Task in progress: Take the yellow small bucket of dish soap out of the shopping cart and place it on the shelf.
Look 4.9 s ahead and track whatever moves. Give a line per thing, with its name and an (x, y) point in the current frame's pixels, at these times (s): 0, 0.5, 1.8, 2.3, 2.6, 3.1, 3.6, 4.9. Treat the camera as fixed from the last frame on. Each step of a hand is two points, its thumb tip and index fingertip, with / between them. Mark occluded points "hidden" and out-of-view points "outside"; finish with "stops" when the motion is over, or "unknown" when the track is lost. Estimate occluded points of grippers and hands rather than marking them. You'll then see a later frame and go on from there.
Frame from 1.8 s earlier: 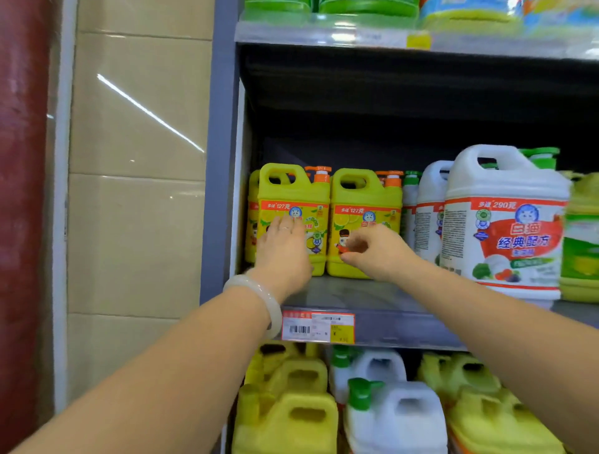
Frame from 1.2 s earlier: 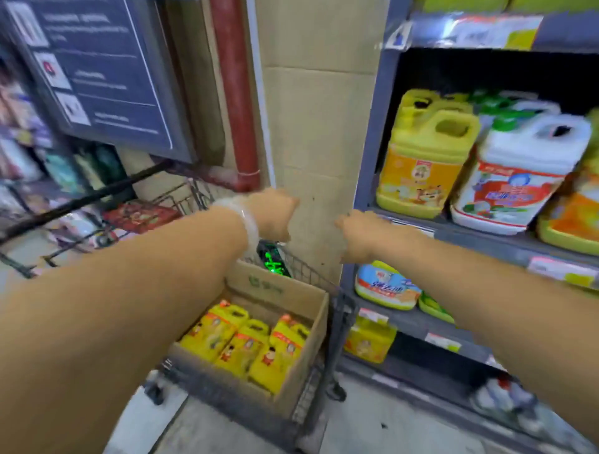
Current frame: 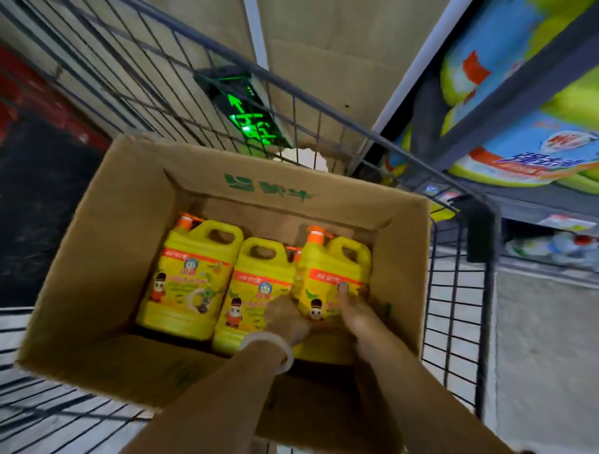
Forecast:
yellow dish soap jug with orange pump: (330, 294) (312, 297) hidden hidden hidden hidden hidden hidden
left hand: (342, 324)/(305, 306) (318, 314)/(294, 295) unknown
right hand: (341, 281)/(346, 292) (308, 299)/(347, 296) unknown

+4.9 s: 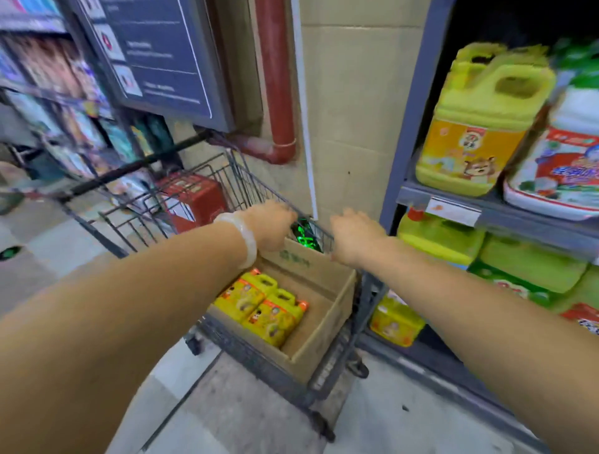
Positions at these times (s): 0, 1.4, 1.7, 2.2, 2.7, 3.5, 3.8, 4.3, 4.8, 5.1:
yellow dish soap jug with orange pump: (274, 317) (280, 330) (283, 327) (298, 255) (447, 116) outside outside outside outside outside
left hand: (283, 236)/(289, 218) (274, 325)/(260, 317) (277, 326)/(267, 321) (294, 270)/(282, 254) (437, 164)/(412, 128) outside outside outside outside outside
right hand: (333, 244)/(335, 225) (276, 322)/(289, 328) (278, 319)/(289, 321) (294, 262)/(316, 260) (446, 149)/(478, 130) outside outside outside outside outside

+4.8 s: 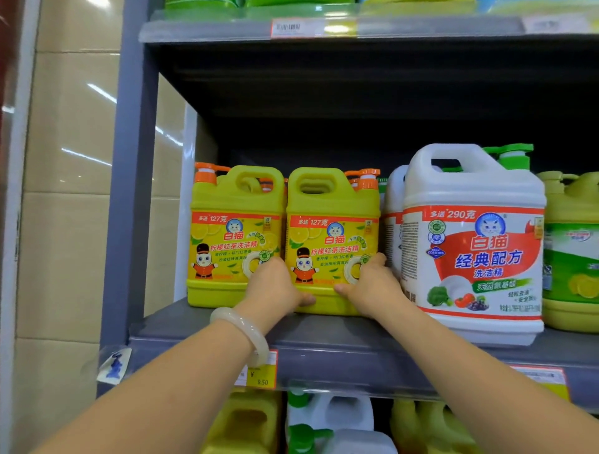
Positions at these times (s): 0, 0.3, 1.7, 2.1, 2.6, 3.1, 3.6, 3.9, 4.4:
yellow dish soap jug with orange pump: (236, 238) (235, 237) hidden hidden hidden hidden hidden hidden (173, 237)
left hand: (314, 297)/(281, 270) (274, 267)/(232, 228) unknown

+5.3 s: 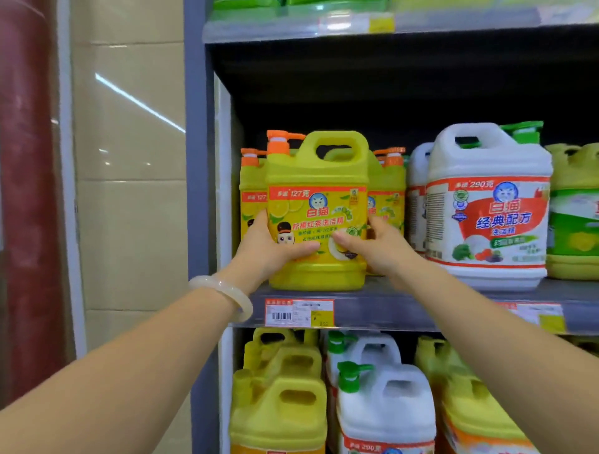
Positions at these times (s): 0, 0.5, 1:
left hand: (319, 246)/(286, 212) (316, 257)/(284, 228) (315, 261)/(282, 234)
right hand: (330, 231)/(344, 216) (332, 232)/(351, 231) (332, 233)/(354, 228)

